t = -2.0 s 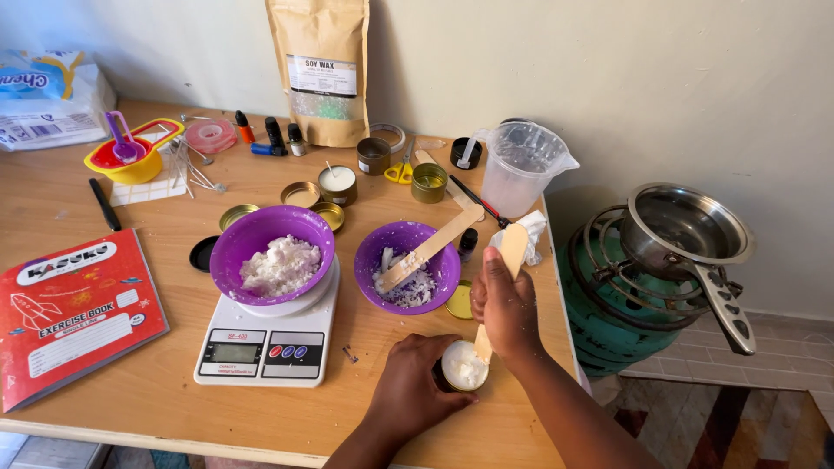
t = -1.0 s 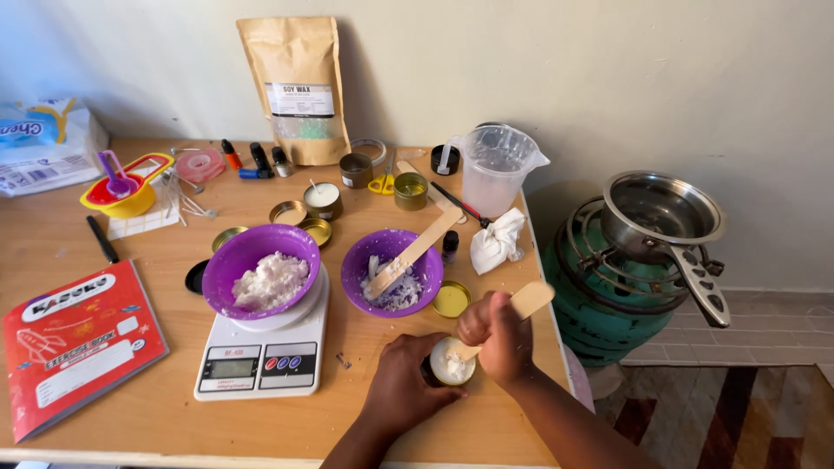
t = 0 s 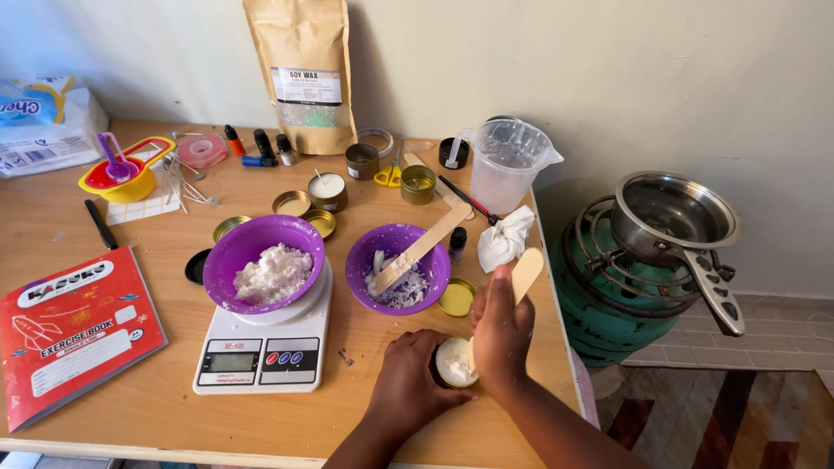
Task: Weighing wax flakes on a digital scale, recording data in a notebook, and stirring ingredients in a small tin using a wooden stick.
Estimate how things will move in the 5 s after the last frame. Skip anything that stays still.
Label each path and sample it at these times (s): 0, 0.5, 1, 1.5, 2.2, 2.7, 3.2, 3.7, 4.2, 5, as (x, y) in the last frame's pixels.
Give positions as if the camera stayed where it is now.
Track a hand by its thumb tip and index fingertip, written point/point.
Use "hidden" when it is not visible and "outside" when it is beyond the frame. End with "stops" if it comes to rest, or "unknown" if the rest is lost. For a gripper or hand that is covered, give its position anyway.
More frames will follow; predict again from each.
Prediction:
flat wooden stirring stick: (504, 309) (521, 321) (527, 312) (507, 308) (526, 312) (526, 327) (527, 322) (519, 306) (525, 309) (518, 303)
left hand: (477, 397)/(448, 350) (460, 406)/(455, 333) (468, 405)/(456, 341) stops
right hand: (500, 274)/(492, 319) (529, 277)/(519, 314) (541, 268)/(524, 306) (503, 268)/(506, 312) (534, 274)/(529, 314) (529, 301)/(523, 336) (531, 293)/(525, 329) (522, 273)/(518, 310) (535, 272)/(529, 310) (517, 267)/(518, 306)

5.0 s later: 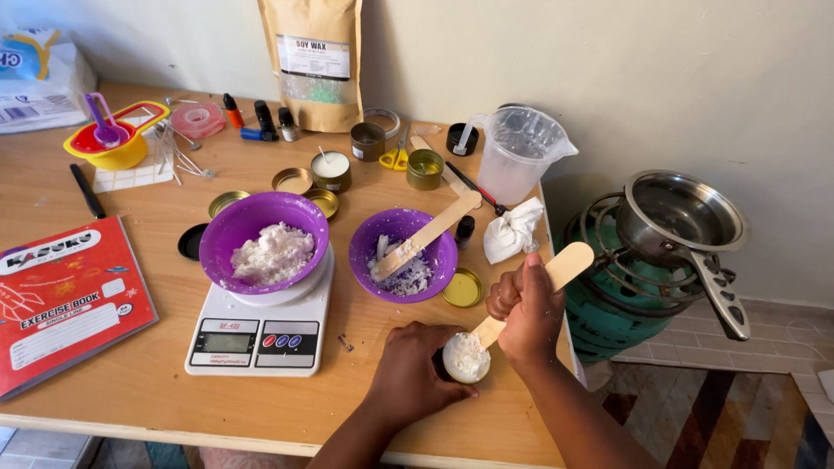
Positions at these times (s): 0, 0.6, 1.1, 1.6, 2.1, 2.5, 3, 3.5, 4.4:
small metal tin of crumbled white wax: (464, 360) (467, 360) (462, 359) (460, 359) (413, 265) (398, 243) (396, 243) (404, 248) hidden
flat wooden stirring stick: (530, 297) (532, 294) (545, 325) (548, 324) (515, 281) (489, 268) (483, 286) (488, 292) (481, 298)
left hand: (477, 399)/(469, 334) (481, 399)/(469, 332) (470, 395)/(460, 327) (473, 395)/(457, 334) (412, 291)/(414, 241) (380, 265)/(403, 218) (376, 259)/(405, 216) (379, 264)/(413, 229) (371, 263)/(400, 223)
right hand: (532, 260)/(530, 300) (537, 257)/(533, 295) (549, 303)/(538, 335) (558, 294)/(540, 330) (528, 276)/(473, 252) (475, 255)/(460, 250) (455, 279)/(447, 282) (462, 283)/(456, 290) (453, 290)/(446, 294)

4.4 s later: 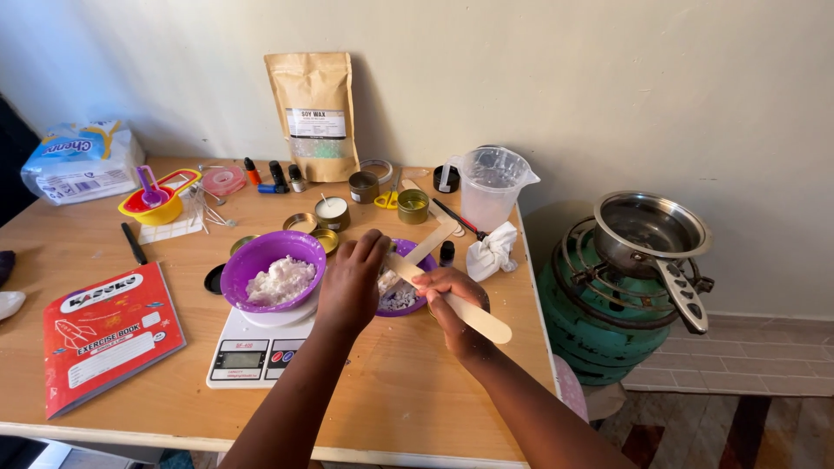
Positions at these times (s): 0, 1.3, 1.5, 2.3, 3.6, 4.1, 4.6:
flat wooden stirring stick: (448, 298) (497, 301) (502, 305) (494, 308) (470, 293) (493, 311) (495, 318)
left hand: (362, 280)/(384, 245) (448, 384)/(433, 343) (454, 390)/(434, 342) (455, 388)/(435, 341) (459, 392)/(441, 343) (458, 395)/(433, 340) (455, 390)/(432, 345)
right hand: (424, 293)/(419, 297) (521, 254)/(501, 288) (518, 259)/(499, 298) (501, 269)/(496, 307) (464, 262)/(478, 293) (490, 285)/(497, 318) (495, 285)/(493, 323)

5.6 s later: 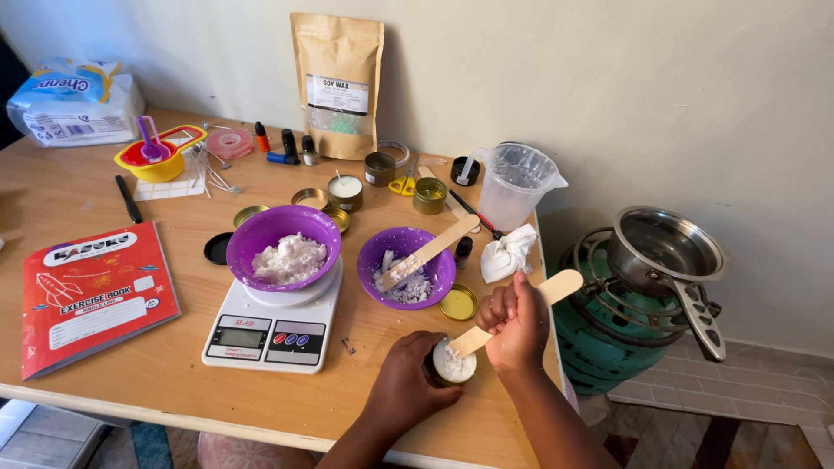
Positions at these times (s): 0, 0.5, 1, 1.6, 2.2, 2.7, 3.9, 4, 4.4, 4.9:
flat wooden stirring stick: (515, 315) (509, 309) (495, 293) (510, 312) (492, 345) (504, 307) (498, 331) (496, 336) (490, 314) (486, 301)
left hand: (458, 389)/(448, 340) (460, 390)/(454, 337) (461, 388)/(458, 337) (469, 410)/(442, 336) (459, 389)/(442, 343) (459, 392)/(446, 352) (455, 393)/(449, 346) (457, 393)/(450, 344) (457, 389)/(451, 347) (444, 393)/(448, 356)
right hand: (519, 277)/(513, 317) (517, 270)/(510, 309) (491, 258)/(498, 294) (506, 285)/(507, 323) (480, 318)/(479, 353) (499, 280)/(503, 316) (487, 303)/(490, 341) (488, 306)/(488, 344) (477, 291)/(483, 328) (476, 284)/(488, 312)

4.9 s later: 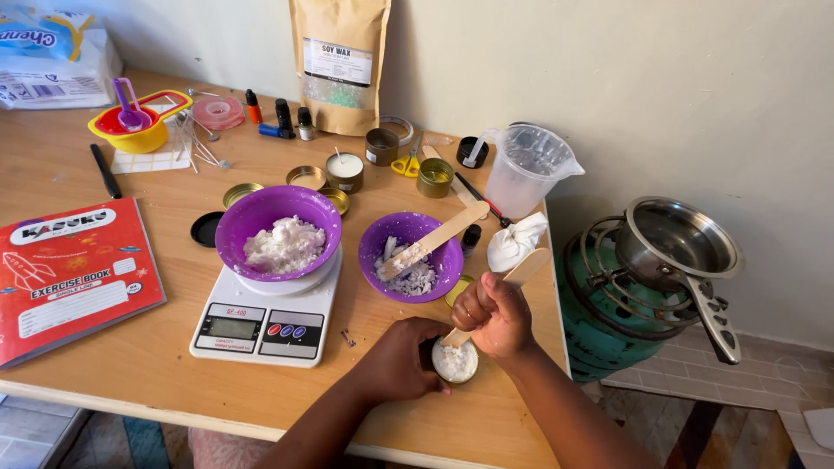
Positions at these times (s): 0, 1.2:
flat wooden stirring stick: (495, 298) (506, 314)
left hand: (447, 394)/(452, 354) (460, 386)/(431, 350)

